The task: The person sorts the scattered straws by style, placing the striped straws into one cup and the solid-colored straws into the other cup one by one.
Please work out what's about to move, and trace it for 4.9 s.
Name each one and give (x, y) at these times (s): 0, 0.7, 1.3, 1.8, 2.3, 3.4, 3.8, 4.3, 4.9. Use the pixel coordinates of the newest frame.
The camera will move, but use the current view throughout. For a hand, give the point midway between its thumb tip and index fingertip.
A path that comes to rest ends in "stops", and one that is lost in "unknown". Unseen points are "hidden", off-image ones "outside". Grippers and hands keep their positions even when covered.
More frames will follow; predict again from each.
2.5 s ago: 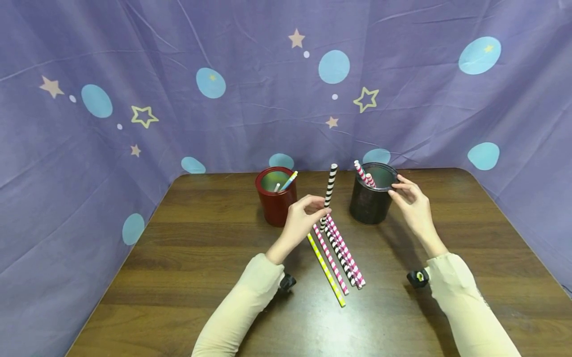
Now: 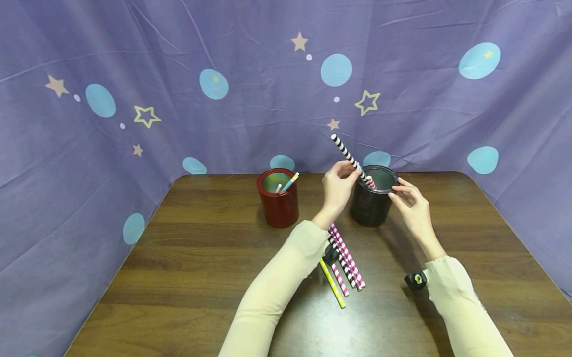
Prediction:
black and white striped straw: (353, 163) (365, 173) stops
left hand: (351, 167) (353, 179) (349, 195) (345, 208) (341, 222) (322, 249) (317, 255) (316, 262) (315, 265)

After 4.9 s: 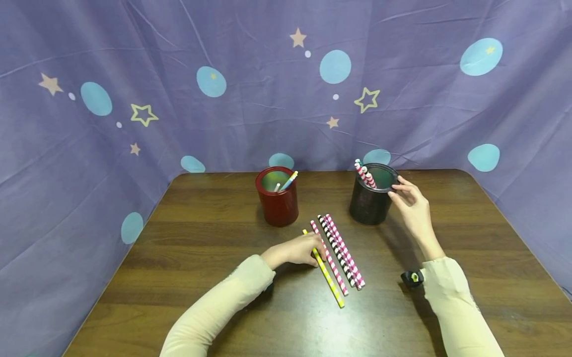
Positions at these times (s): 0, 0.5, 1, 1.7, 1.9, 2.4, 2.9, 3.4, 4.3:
yellow patterned straw: (324, 268) (324, 269) (326, 260) (339, 239) (341, 229) (343, 203) (346, 183) (348, 165) (355, 152)
left hand: (314, 264) (314, 265) (316, 258) (324, 238) (325, 231) (331, 209) (337, 188) (343, 171) (351, 157)

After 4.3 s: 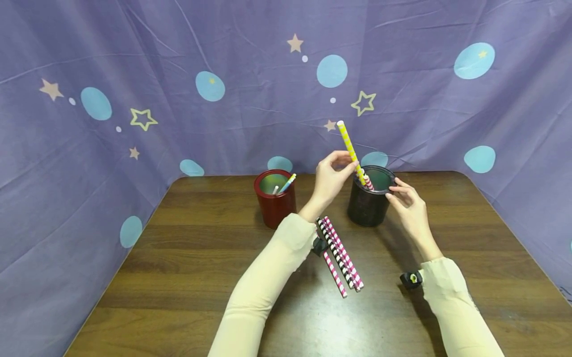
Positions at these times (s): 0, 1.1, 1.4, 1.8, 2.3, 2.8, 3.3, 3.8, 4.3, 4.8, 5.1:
yellow patterned straw: (352, 154) (357, 169) (366, 177) stops
left hand: (348, 159) (356, 175) (352, 180) (347, 190) (345, 210) (342, 224) (340, 237) (339, 243) (337, 246) stops

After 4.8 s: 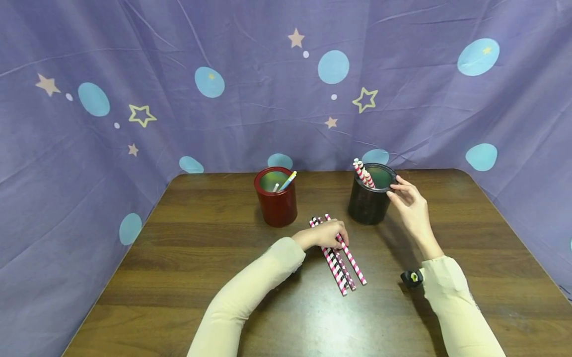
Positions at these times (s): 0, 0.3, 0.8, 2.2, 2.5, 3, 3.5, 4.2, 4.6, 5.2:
pink and white striped straw: (346, 249) (347, 249) (348, 248) (353, 211) (351, 193) (346, 179) (344, 167) (338, 154) (345, 158) (350, 158)
left hand: (338, 247) (337, 248) (339, 247) (342, 214) (340, 199) (339, 184) (338, 171) (336, 157) (339, 158) (344, 159)

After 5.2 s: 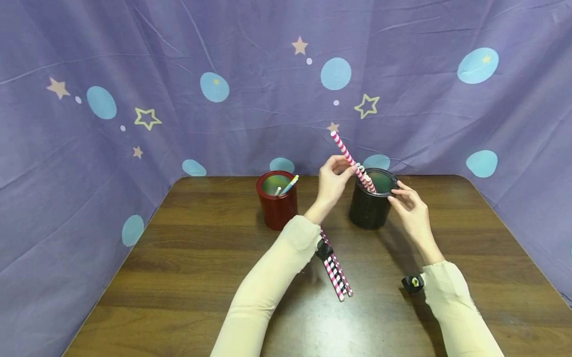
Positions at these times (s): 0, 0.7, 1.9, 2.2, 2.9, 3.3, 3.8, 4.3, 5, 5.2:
pink and white striped straw: (352, 163) (361, 171) (365, 180) stops
left hand: (346, 163) (355, 173) (338, 211) (339, 224) (336, 242) (333, 249) (331, 254) (330, 256) (333, 256) (336, 253)

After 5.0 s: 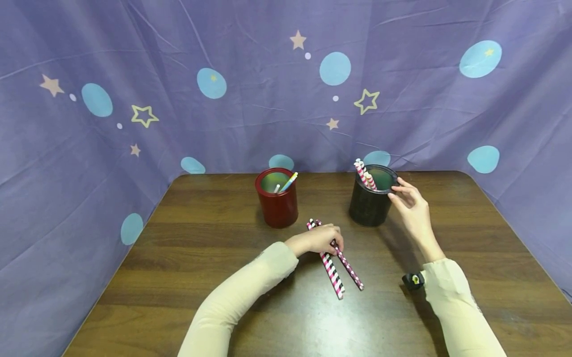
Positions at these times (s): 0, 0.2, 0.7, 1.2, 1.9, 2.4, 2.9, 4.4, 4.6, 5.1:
magenta polka-dot straw: (341, 255) (344, 252) (352, 240) (350, 230) (347, 202) (341, 186) (341, 171) (354, 161) (357, 162) (360, 164)
left hand: (332, 254) (336, 251) (342, 239) (342, 231) (339, 207) (335, 190) (336, 174) (348, 162) (350, 163) (355, 168)

